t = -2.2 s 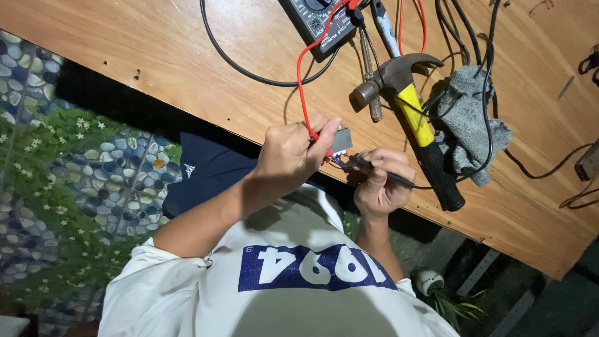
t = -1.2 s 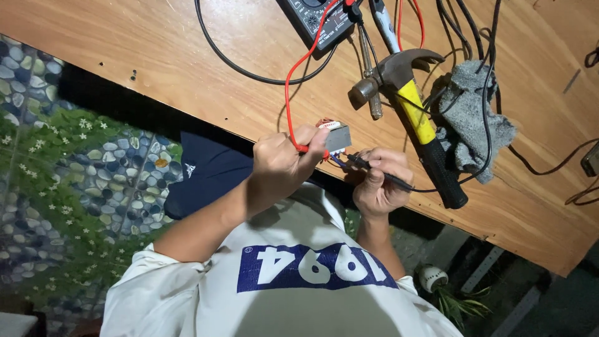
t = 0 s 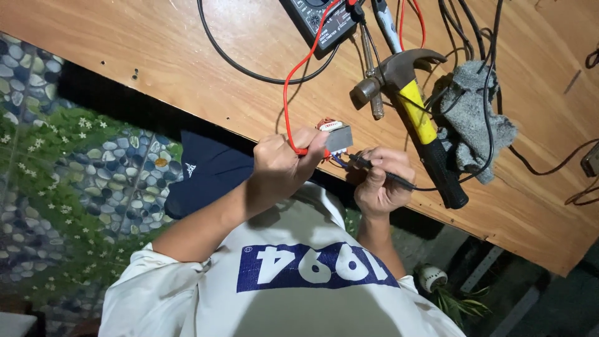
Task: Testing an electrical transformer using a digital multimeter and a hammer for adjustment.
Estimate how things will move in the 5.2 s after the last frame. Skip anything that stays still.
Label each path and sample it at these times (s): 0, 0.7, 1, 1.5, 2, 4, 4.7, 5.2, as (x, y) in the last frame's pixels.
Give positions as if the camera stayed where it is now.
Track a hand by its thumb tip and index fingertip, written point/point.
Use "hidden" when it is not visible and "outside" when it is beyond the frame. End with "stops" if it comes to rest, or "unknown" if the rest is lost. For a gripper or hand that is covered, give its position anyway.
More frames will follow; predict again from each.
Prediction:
red multimeter probe: (312, 153) (312, 150) (312, 149) (312, 146) (313, 143) (290, 112) (298, 127) (296, 129)
black multimeter probe: (381, 172) (380, 173) (381, 172) (381, 170) (381, 165) (372, 148) (369, 146) (376, 159)
left hand: (331, 135)/(327, 143) (327, 130)/(323, 146) (328, 132)/(325, 148) (329, 129)/(326, 143) (325, 125)/(323, 142) (295, 84)/(290, 117) (302, 98)/(298, 131) (299, 105)/(296, 133)
right hand: (381, 167)/(377, 162) (376, 168)/(374, 161) (377, 165)/(372, 160) (379, 163)/(374, 158) (374, 158)/(371, 156) (365, 142)/(357, 143) (366, 139)/(358, 139) (367, 150)/(362, 152)

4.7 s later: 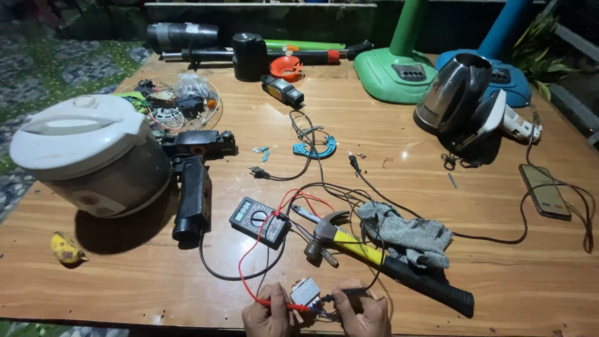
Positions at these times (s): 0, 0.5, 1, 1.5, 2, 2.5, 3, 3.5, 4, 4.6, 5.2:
red multimeter probe: (285, 305) (288, 309) (295, 311) (295, 313) (292, 314) (294, 318) (296, 318) (296, 318) (298, 322) (304, 321) (293, 319)
black multimeter probe: (343, 294) (348, 299) (355, 301) (355, 303) (354, 304) (355, 307) (355, 303) (358, 304) (361, 306) (368, 311) (372, 312)
left hand: (278, 286)/(288, 308) (281, 292)/(291, 313) (289, 293)/(298, 315) (290, 295)/(298, 318) (284, 295)/(297, 320) (284, 299)/(300, 322) (284, 298)/(298, 326) (286, 299)/(300, 327) (286, 302)/(299, 328) (296, 305)/(306, 326) (280, 307)/(294, 321)
right hand: (335, 290)/(334, 295) (336, 295)/(337, 300) (346, 297)/(346, 301) (345, 299)/(346, 305) (343, 301)/(345, 307) (345, 304)/(346, 308) (343, 301)/(345, 305) (347, 302)/(346, 303) (348, 304)/(348, 307) (355, 309)/(355, 307) (362, 312)/(362, 308)

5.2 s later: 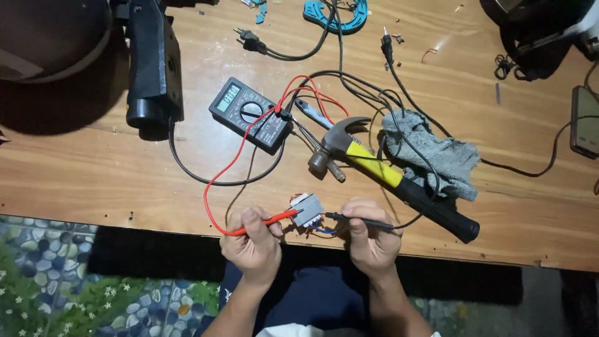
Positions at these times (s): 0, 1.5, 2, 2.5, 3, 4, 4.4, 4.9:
red multimeter probe: (268, 222) (266, 220) (268, 218) (267, 220) (268, 220) (280, 238) stops
black multimeter probe: (359, 221) (333, 195) (321, 191) (322, 192) (322, 192) (361, 231) (354, 228) (357, 226)
left hand: (252, 210)/(269, 223) (254, 206)/(267, 218) (258, 204)/(269, 217) (258, 205)/(268, 214) (257, 206)/(268, 215) (270, 225)/(280, 230) stops
right hand: (349, 220)/(348, 214) (320, 194)/(319, 192) (308, 195)/(310, 190) (309, 194)/(310, 189) (310, 194)/(311, 189) (350, 229)/(349, 225) (338, 228)/(340, 224) (339, 227)/(341, 221)

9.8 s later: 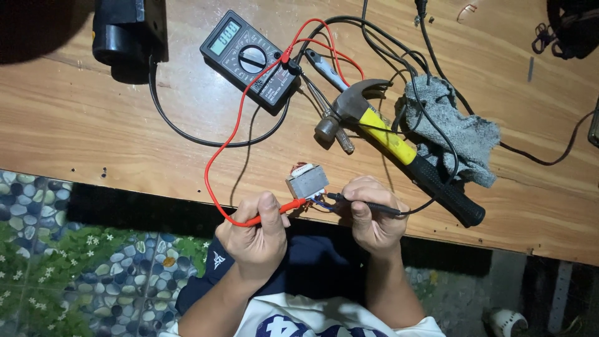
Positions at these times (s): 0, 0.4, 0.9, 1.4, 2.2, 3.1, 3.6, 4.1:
red multimeter probe: (279, 211) (254, 203) (250, 184) (255, 185) (258, 183) (251, 183) (264, 207) (271, 210)
black multimeter probe: (363, 204) (372, 198) (342, 160) (343, 158) (335, 159) (344, 161) (365, 198) (360, 201)
left hand: (270, 196)/(278, 202) (234, 183)/(254, 204) (233, 160)/(255, 185) (241, 160)/(261, 186) (245, 159)/(263, 182) (238, 158)/(258, 183) (251, 183)/(272, 210) (265, 186)/(280, 209)
right hand: (349, 203)/(350, 196) (364, 196)/(356, 190) (326, 158)/(320, 159) (329, 154)/(323, 155) (317, 154)/(313, 157) (332, 156)/(326, 159) (359, 195)/(350, 191) (355, 200)/(346, 193)

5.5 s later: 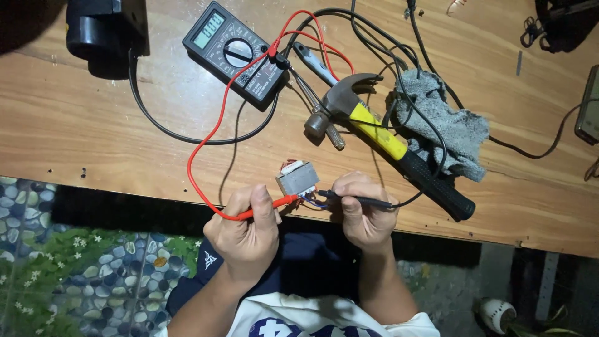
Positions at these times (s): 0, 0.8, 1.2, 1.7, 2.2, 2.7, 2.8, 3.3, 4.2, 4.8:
black multimeter probe: (355, 198) (343, 202) (350, 204) (357, 204) stops
left hand: (263, 186)/(271, 194) (263, 185)/(271, 196) (264, 186)/(271, 198) (263, 184)/(272, 195) (262, 182)/(276, 212) stops
right hand: (340, 198)/(341, 192) (323, 201)/(329, 195) (324, 202)/(330, 196) (329, 201)/(334, 194) (332, 197)/(330, 196) (334, 197)/(331, 195) stops

